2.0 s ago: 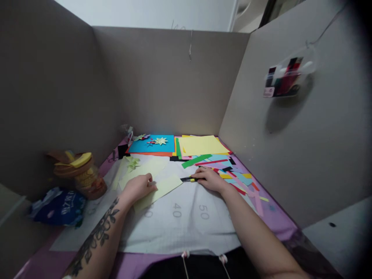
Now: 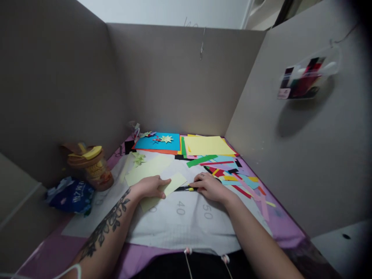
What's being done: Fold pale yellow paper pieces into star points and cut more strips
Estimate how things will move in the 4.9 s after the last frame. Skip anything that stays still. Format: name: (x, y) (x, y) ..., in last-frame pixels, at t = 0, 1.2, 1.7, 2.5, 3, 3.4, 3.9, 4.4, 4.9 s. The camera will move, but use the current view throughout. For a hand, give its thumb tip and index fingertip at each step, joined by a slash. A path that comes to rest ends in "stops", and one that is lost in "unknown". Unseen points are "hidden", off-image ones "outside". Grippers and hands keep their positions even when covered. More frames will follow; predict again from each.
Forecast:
black and yellow utility knife: (189, 188) (182, 193) (169, 198) (184, 178) (219, 161) (224, 167) stops
stack of pale yellow paper strips: (164, 191) (163, 189) (161, 189) (161, 190) (165, 186) (169, 187) (164, 187) (178, 172) (172, 171)
left hand: (164, 198)/(170, 181) (143, 204)/(159, 187) (148, 194)/(159, 188) (149, 195)/(159, 188) (158, 200)/(160, 185) (159, 195)/(163, 190) (158, 176)/(156, 170) (166, 162)/(166, 155) (167, 161)/(165, 159)
right hand: (199, 189)/(188, 186) (188, 194)/(177, 192) (176, 202)/(165, 199) (195, 181)/(184, 175) (206, 161)/(202, 157) (176, 186)/(167, 176) (180, 177)/(176, 180) (180, 169)/(177, 168) (178, 179)/(180, 178)

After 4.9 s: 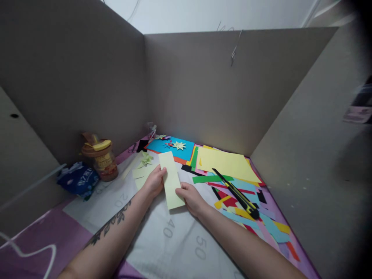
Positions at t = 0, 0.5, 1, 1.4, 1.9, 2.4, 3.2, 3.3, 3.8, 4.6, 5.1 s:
stack of pale yellow paper strips: (171, 181) (197, 172) (190, 182) (186, 190) (186, 187) (185, 188) (173, 172) (173, 173) (173, 180) (171, 183) (170, 177)
single pale yellow paper strip: (143, 172) (143, 172) (143, 172) (143, 172) (155, 177) (134, 165) stops
left hand: (169, 169)/(168, 166) (161, 171)/(160, 167) (161, 176)/(161, 175) (176, 176)/(180, 175) (155, 170)/(157, 166) (180, 170)/(179, 179) (178, 163)/(182, 142) (179, 167)/(184, 146) (175, 165)/(177, 157) (159, 183)/(161, 170) (154, 169)/(152, 164)
right hand: (175, 192)/(179, 191) (193, 178)/(195, 176) (191, 180)/(191, 174) (186, 183)/(190, 176) (187, 183)/(191, 174) (187, 181)/(188, 176) (175, 190)/(176, 180) (174, 190)/(175, 180) (176, 189)/(175, 188) (186, 184)/(183, 173) (192, 178)/(191, 181)

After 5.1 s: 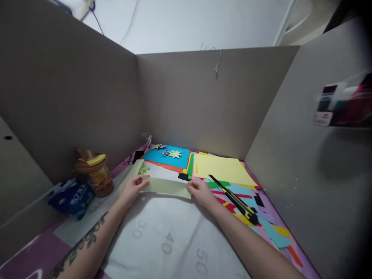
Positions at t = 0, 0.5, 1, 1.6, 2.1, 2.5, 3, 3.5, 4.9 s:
stack of pale yellow paper strips: (167, 188) (161, 182) (160, 184) (163, 190) (166, 189) (173, 191) (174, 189) (177, 190) (182, 183)
left hand: (150, 180)/(149, 175) (165, 174)/(168, 168) (157, 172)/(166, 170) (161, 176)/(174, 176) (161, 175)/(173, 178) (164, 179)/(182, 184) (182, 202)/(186, 188) (183, 205)/(186, 193) (185, 200)/(184, 192)
right hand: (189, 187)/(189, 189) (178, 191)/(178, 196) (173, 206)/(174, 203) (181, 211)/(172, 208) (180, 205)/(173, 207) (182, 194)/(187, 191) (183, 195)/(188, 195) (184, 192)/(186, 196) (188, 185)/(190, 191)

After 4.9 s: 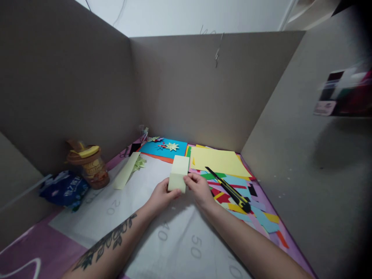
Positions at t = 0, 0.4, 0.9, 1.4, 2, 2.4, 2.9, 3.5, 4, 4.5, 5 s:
left hand: (181, 191)/(180, 184) (179, 189)/(178, 186) (180, 189)/(178, 188) (179, 190)/(178, 191) (183, 192)/(182, 188) (183, 194)/(181, 186) (173, 182)/(173, 183) (171, 179)/(173, 178) (171, 184)/(172, 182) (176, 181)/(173, 185) (175, 180)/(173, 184)

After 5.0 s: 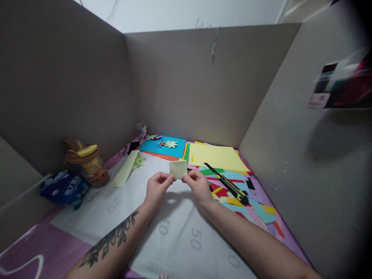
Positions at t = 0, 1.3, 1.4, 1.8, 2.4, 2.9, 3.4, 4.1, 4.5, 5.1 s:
stack of pale yellow paper strips: (178, 170) (177, 179) (178, 179) (177, 181) (176, 176) (176, 177) (173, 181) (176, 194) (176, 177) (176, 180)
left hand: (174, 177)/(172, 180) (173, 180)/(170, 180) (173, 179)/(171, 179) (172, 179)/(171, 179) (175, 183)/(171, 180) (174, 179)/(181, 176) (164, 170)/(175, 167) (174, 179)/(185, 190) (175, 178)/(171, 186) (173, 177)/(172, 187)
right hand: (184, 175)/(187, 179) (186, 176)/(190, 174) (186, 177)/(190, 174) (185, 176)/(191, 174) (183, 177)/(188, 170) (186, 180)/(182, 181) (178, 191)/(175, 191) (179, 183)/(180, 187) (183, 175)/(186, 176) (185, 176)/(183, 174)

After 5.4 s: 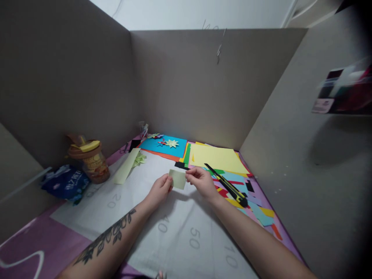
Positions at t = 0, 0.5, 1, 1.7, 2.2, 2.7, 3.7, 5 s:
black and yellow utility knife: (228, 185) (228, 185) (228, 185) (228, 185) (228, 185) (228, 185) (228, 185) (225, 175)
stack of pale yellow paper strips: (177, 179) (179, 180) (177, 183) (181, 179) (177, 180) (175, 183) (176, 185) (168, 178)
left hand: (174, 176)/(172, 187) (174, 175)/(175, 178) (169, 174)/(170, 179) (176, 182)/(177, 177) (178, 186)/(175, 177) (176, 182)/(175, 177) (176, 181)/(177, 182) (165, 171)/(161, 170)
right hand: (186, 175)/(187, 175) (188, 177)/(191, 175) (186, 179)/(188, 176) (190, 173)/(193, 171) (184, 181)/(186, 173) (185, 185)/(181, 180) (182, 183)/(179, 186) (227, 182)/(223, 174)

